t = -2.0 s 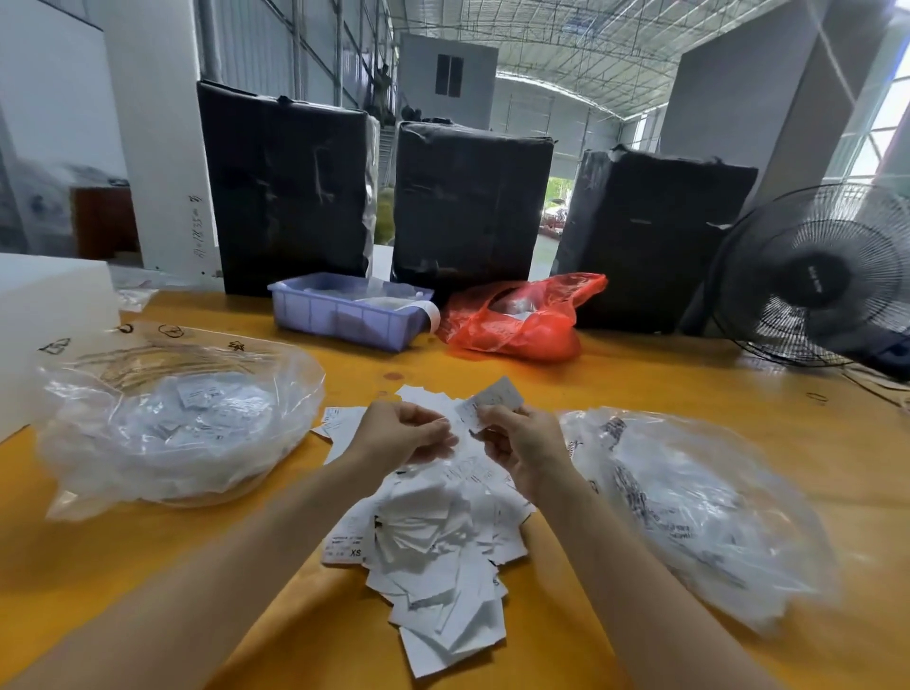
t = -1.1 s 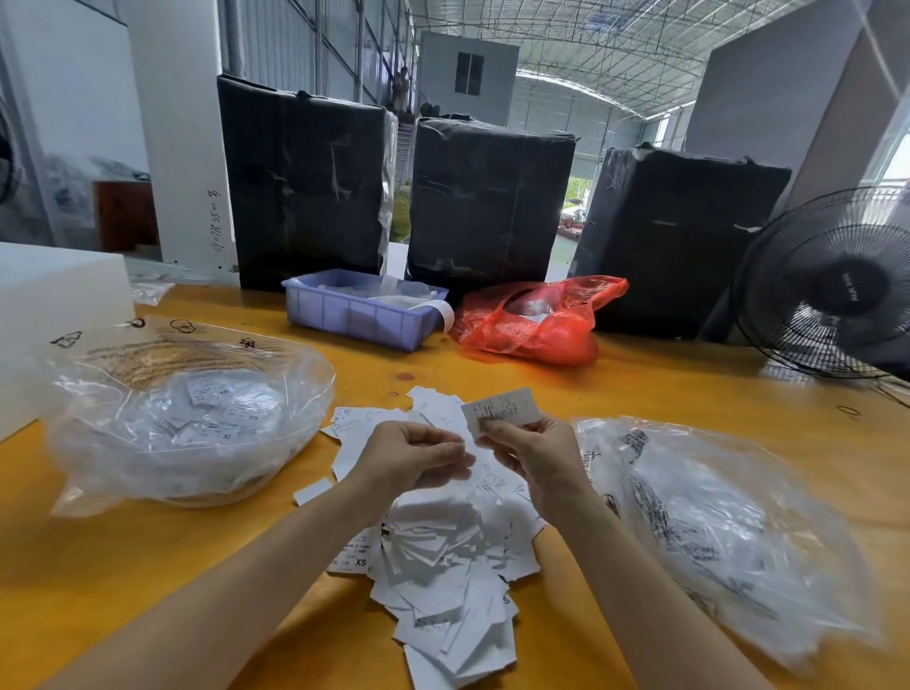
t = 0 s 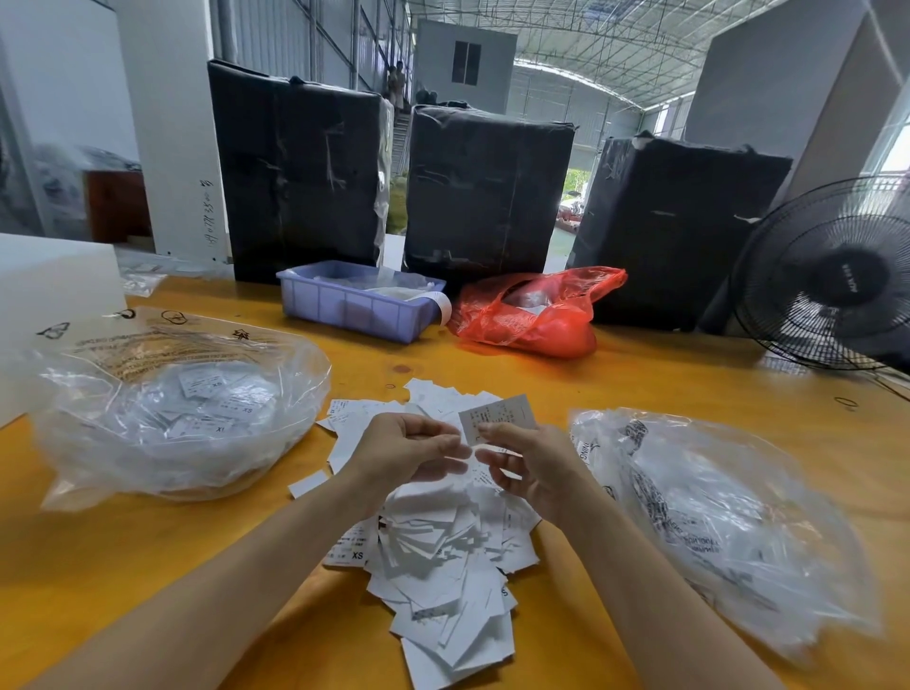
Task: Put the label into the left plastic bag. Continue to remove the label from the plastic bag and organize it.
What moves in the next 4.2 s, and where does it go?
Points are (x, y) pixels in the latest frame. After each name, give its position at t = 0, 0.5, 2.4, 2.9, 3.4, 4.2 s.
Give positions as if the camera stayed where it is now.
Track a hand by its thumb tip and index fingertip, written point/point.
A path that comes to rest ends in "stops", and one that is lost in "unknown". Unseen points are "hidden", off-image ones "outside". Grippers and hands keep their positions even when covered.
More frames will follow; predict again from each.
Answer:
right hand: (475, 430)/(475, 427) (463, 442)/(463, 437) (657, 478)/(680, 461) (683, 481)/(682, 487) (707, 479)/(712, 470) (702, 495)/(743, 501)

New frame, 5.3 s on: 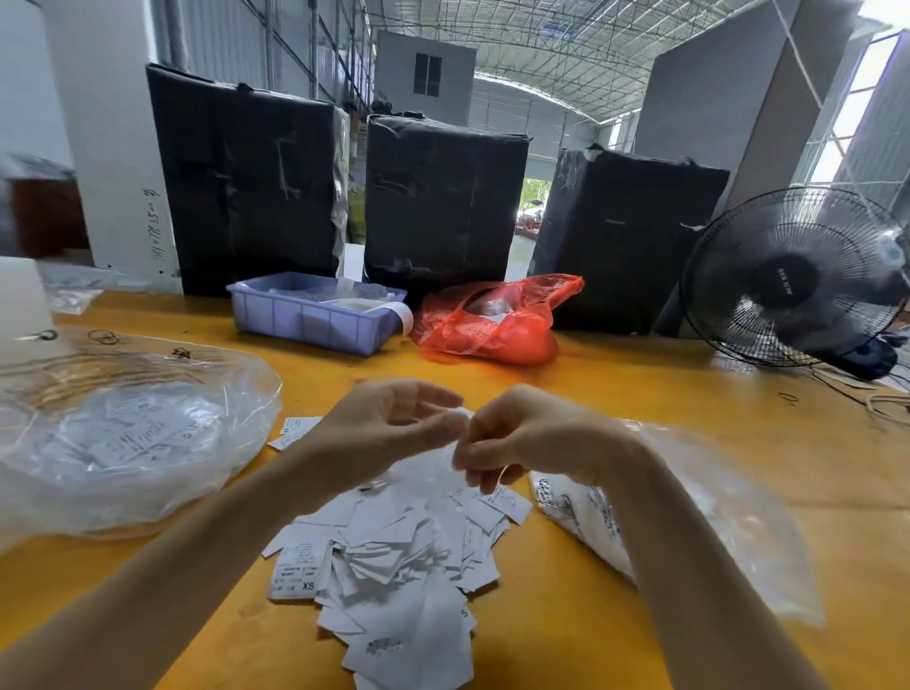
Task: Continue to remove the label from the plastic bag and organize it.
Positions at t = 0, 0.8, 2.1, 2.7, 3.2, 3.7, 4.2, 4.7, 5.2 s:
white printed label: hidden hidden (436, 444) (443, 421) (446, 427) (445, 460) (427, 440) (397, 442) (424, 437)
small clear plastic pouch: (454, 437) (375, 429) (391, 438) (407, 457) (414, 460) (414, 461) (411, 448) (393, 447) (422, 444)
left hand: (478, 427)/(470, 406) (379, 404)/(375, 416) (386, 417)/(386, 425) (409, 441)/(411, 446) (416, 443)/(418, 451) (421, 448)/(419, 454) (414, 407)/(418, 436) (394, 408)/(400, 428) (435, 445)/(428, 446)
right hand: (455, 459)/(453, 471) (380, 506)/(388, 506) (452, 447)/(446, 446) (447, 411)/(443, 392) (445, 411)/(439, 407) (429, 442)/(425, 441) (436, 428)/(438, 400) (388, 465)/(390, 431) (429, 430)/(429, 408)

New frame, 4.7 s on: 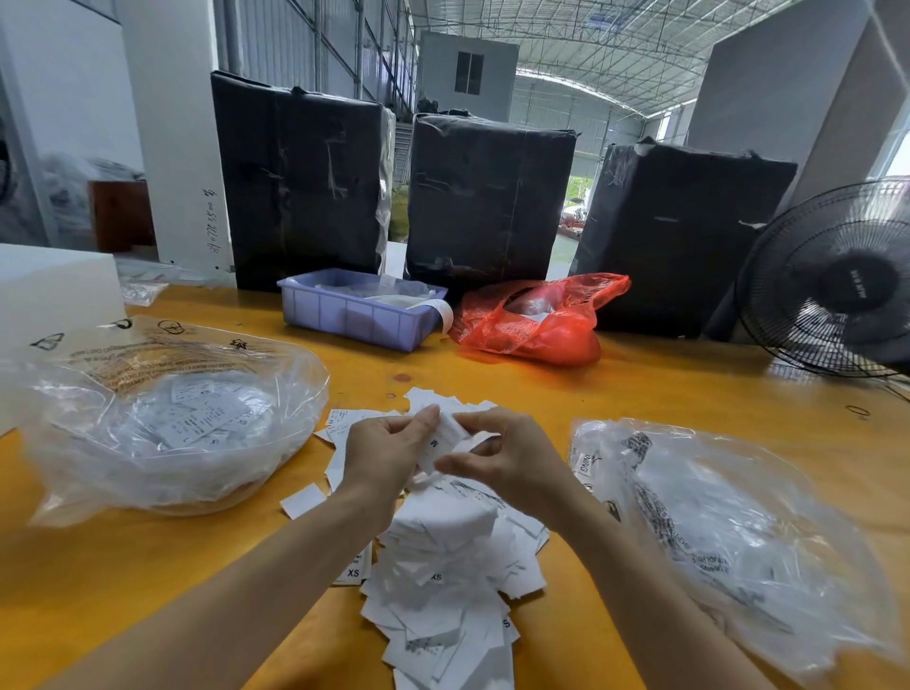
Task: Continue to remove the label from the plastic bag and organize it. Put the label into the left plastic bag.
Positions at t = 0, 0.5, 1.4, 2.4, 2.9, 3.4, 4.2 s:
white printed label: (442, 438) (469, 434) (450, 455) hidden hidden hidden hidden
small clear plastic pouch: (438, 442) (466, 441) (454, 452) hidden hidden hidden hidden
small clear plastic pouch: hidden hidden hidden hidden hidden (610, 427) (496, 437)
left hand: (439, 404)/(445, 424) (481, 443)/(472, 443) (446, 416)/(453, 456) unknown
right hand: (434, 460)/(436, 426) (473, 427)/(474, 406) (479, 446)/(482, 440) unknown

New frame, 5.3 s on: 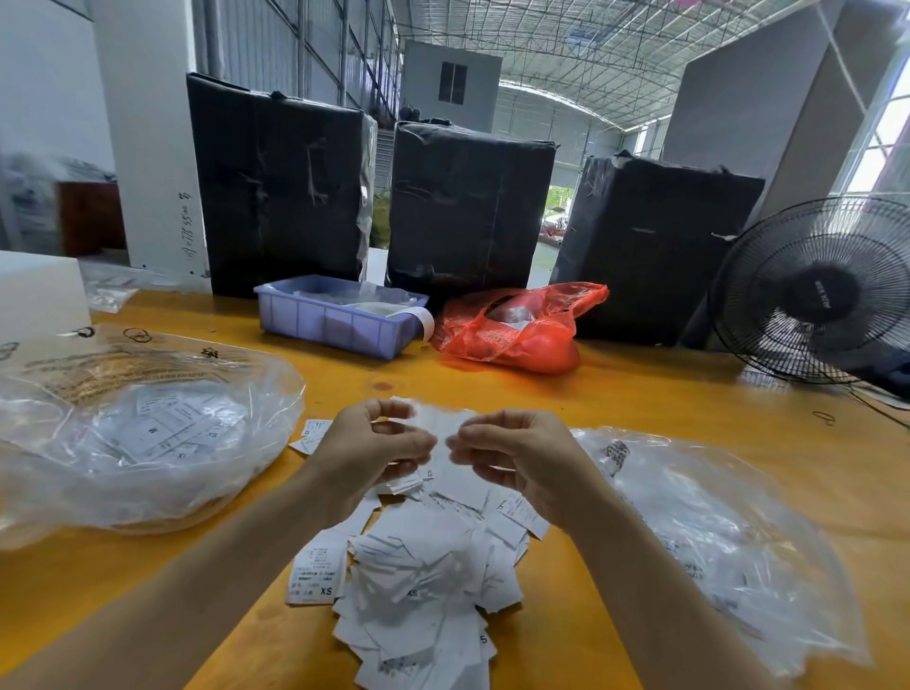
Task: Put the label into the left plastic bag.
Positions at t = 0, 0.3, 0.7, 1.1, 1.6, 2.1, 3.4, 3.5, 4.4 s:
white printed label: hidden hidden hidden (491, 456) (473, 439) (479, 435) (473, 450) (472, 454) (481, 442)
small clear plastic pouch: (438, 432) (437, 457) (408, 462) (409, 458) (432, 463) (436, 460) (441, 466) stops
left hand: (436, 444)/(419, 417) (465, 484)/(453, 449) (418, 463)/(407, 449) (413, 429)/(414, 433) (434, 444)/(439, 454) (438, 448)/(436, 446) (440, 447)/(444, 454) (440, 449)/(446, 455) (447, 447)/(448, 454)
right hand: (456, 435)/(456, 436) (437, 451)/(438, 459) (440, 494)/(455, 467) (496, 435)/(483, 458) (466, 417)/(461, 427) (470, 413)/(465, 417) (460, 424)/(455, 424) (456, 427)/(453, 429) (468, 415)/(465, 415)

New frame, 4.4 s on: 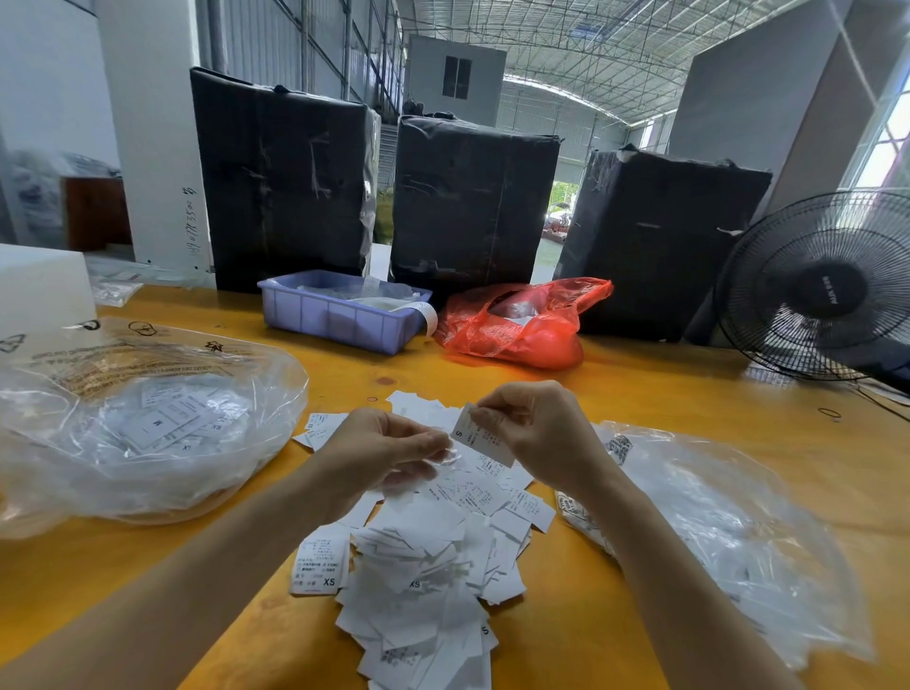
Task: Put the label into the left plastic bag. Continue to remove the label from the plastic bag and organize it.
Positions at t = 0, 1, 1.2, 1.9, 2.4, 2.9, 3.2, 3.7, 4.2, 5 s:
white printed label: (483, 435) (480, 437) (481, 436) (472, 476) (444, 459) (427, 441) (429, 450) (424, 461) hidden hidden
small clear plastic pouch: (446, 457) (449, 461) (448, 462) (450, 475) (436, 464) (423, 446) (433, 447) (425, 457) hidden hidden
left hand: (450, 440)/(451, 448) (455, 451)/(456, 456) (454, 452)/(455, 456) (461, 450)/(463, 463) (449, 419)/(456, 448) (427, 399)/(439, 418) (439, 413)/(441, 431) (443, 429)/(439, 443) (181, 366)/(203, 363) (392, 426)/(390, 386)
right hand: (471, 408)/(468, 409) (471, 407)/(466, 408) (471, 408)/(466, 407) (445, 468)/(453, 430) (444, 438)/(443, 416) (421, 460)/(426, 402) (452, 426)/(444, 421) (453, 433)/(444, 435) (521, 465)/(519, 462) (492, 436)/(497, 420)

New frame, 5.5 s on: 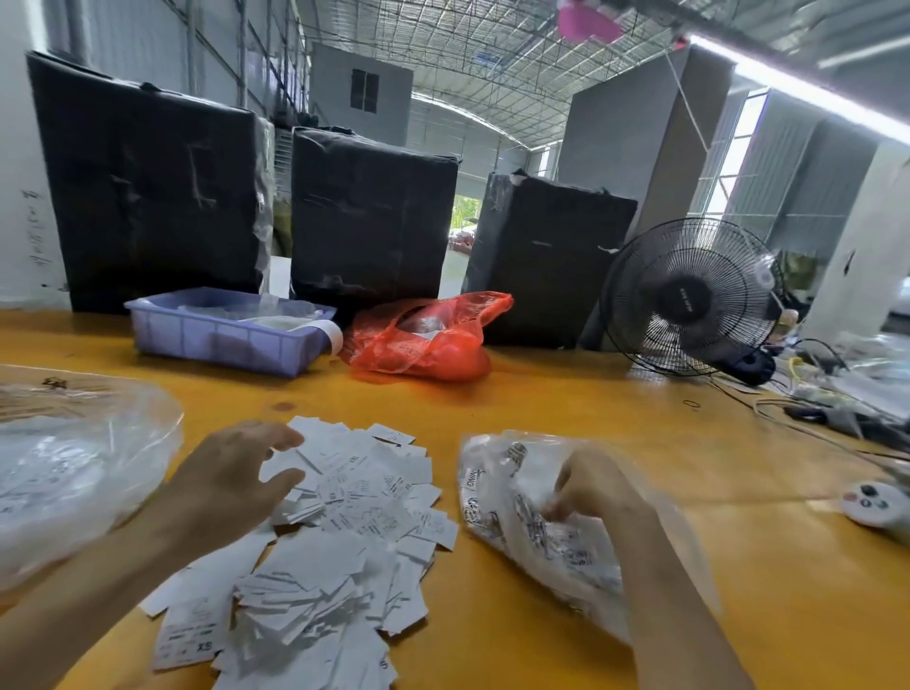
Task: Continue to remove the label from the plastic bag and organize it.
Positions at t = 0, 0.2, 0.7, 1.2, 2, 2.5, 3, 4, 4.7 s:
white printed label: hidden hidden hidden hidden hidden hidden (375, 463) (380, 434) (342, 482)
small clear plastic pouch: hidden hidden hidden (423, 412) (347, 491) (308, 489) (329, 471) (330, 460) (335, 486)
left hand: (301, 468)/(305, 432) (301, 470)/(305, 432) (307, 473)/(310, 436) (357, 402)/(371, 398) (340, 478)/(335, 493) (319, 494)/(304, 471) (314, 458)/(318, 465) (329, 468)/(322, 448) (333, 464)/(345, 482)
right hand: (541, 517)/(564, 513) (576, 497)/(573, 495) (565, 496)/(587, 507) (435, 414)/(423, 431) (362, 472)/(360, 485) (372, 527)/(419, 504) (409, 450)/(405, 473) (384, 425)/(383, 398) (356, 473)/(358, 441)

